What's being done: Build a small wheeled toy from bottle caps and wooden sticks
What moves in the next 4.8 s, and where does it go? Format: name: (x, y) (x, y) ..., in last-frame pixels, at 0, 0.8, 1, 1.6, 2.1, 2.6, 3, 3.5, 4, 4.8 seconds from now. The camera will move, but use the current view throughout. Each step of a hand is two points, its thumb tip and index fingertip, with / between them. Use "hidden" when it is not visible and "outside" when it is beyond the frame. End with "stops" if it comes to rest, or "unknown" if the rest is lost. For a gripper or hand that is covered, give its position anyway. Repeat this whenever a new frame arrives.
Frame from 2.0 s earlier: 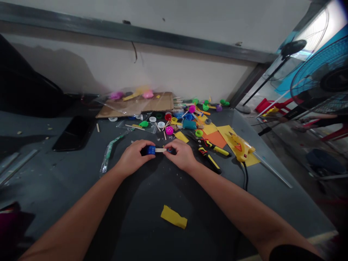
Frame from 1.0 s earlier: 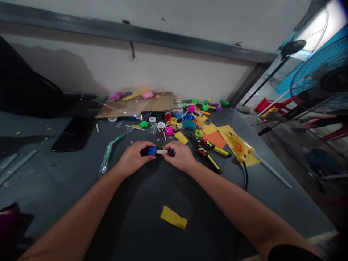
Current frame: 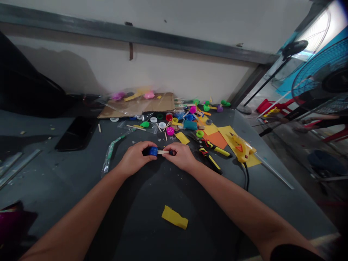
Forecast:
short flat wooden stick: (163, 152) (164, 152) (164, 152) (166, 150) (166, 149) (168, 146) (167, 147) (165, 150) stops
right hand: (164, 154)/(163, 153) (166, 154)/(164, 153) (166, 154)/(165, 152) (168, 152)/(168, 150) (168, 151)/(168, 150) (169, 148)/(169, 148) (168, 150)/(168, 148) (167, 153)/(166, 152) stops

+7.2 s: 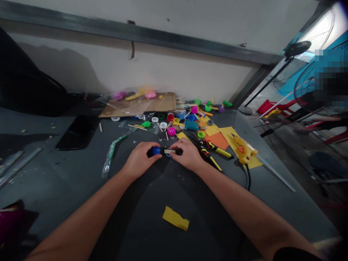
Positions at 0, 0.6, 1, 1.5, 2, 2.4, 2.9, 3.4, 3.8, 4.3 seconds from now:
yellow hot glue gun: (243, 148) (243, 148) (243, 148) (256, 143) (185, 147) (185, 151) (182, 153) stops
right hand: (171, 152)/(170, 150) (222, 118)/(225, 108) (252, 147)/(255, 155) (248, 151)/(248, 153) (181, 155)/(178, 154) (183, 156)/(180, 159) (176, 160)/(177, 165) (176, 160)/(179, 167) stops

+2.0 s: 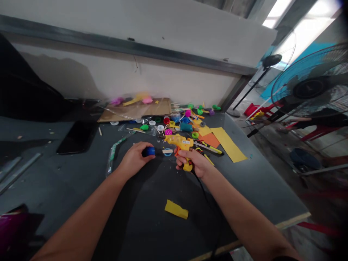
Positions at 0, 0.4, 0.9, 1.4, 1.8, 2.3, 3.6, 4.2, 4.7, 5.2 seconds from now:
yellow hot glue gun: (182, 145) (182, 149) (179, 151) (179, 151) (179, 151) (178, 151) (178, 151) (191, 135) (256, 134) (238, 148)
right hand: (179, 151)/(176, 152) (181, 153)/(178, 157) (174, 158)/(175, 162) (174, 158)/(177, 164) (174, 159)/(177, 163) (174, 159)/(178, 164) (175, 157)/(176, 161) (198, 143)/(187, 143) (253, 143)/(251, 138) unknown

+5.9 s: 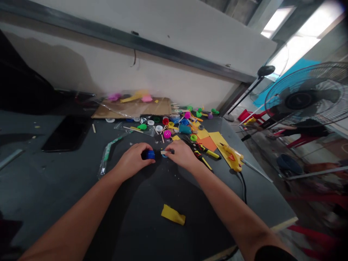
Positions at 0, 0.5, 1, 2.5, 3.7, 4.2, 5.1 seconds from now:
short flat wooden stick: (165, 152) (163, 154) (162, 155) (161, 155) (161, 155) (160, 154) (155, 150)
left hand: (154, 160)/(152, 152) (156, 161)/(155, 153) (156, 160)/(155, 152) (156, 159)/(156, 152) (156, 159)/(156, 152) (155, 158)/(155, 151) (150, 154)/(151, 147)
right hand: (166, 153)/(166, 152) (163, 156)/(161, 155) (162, 157)/(160, 155) (159, 156)/(158, 155) (159, 156)/(158, 156) (158, 155)/(157, 156) (153, 150)/(153, 151)

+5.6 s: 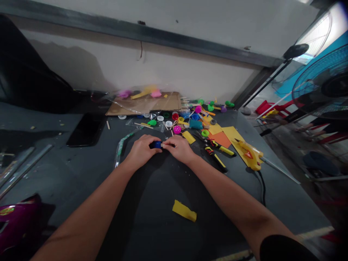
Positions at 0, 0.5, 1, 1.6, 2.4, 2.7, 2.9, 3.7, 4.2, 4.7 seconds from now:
right hand: (163, 145)/(162, 146) (165, 146)/(161, 142) (166, 146)/(164, 145) (163, 146)/(163, 147) (163, 146)/(162, 148) (163, 146)/(163, 147) (163, 147)/(161, 144) (166, 146)/(165, 138) (166, 148)/(166, 136) (165, 149)/(166, 143)

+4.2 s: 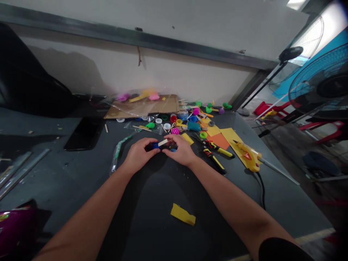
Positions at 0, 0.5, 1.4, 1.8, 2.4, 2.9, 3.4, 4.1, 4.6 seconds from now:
dark blue bottle cap assembly: (156, 145) (156, 145) (159, 147) (160, 147) (162, 150) stops
left hand: (158, 149)/(158, 141) (159, 149)/(158, 141) (161, 152)/(161, 144) stops
right hand: (164, 150)/(164, 139) (163, 151)/(165, 145) (162, 146)/(163, 144) stops

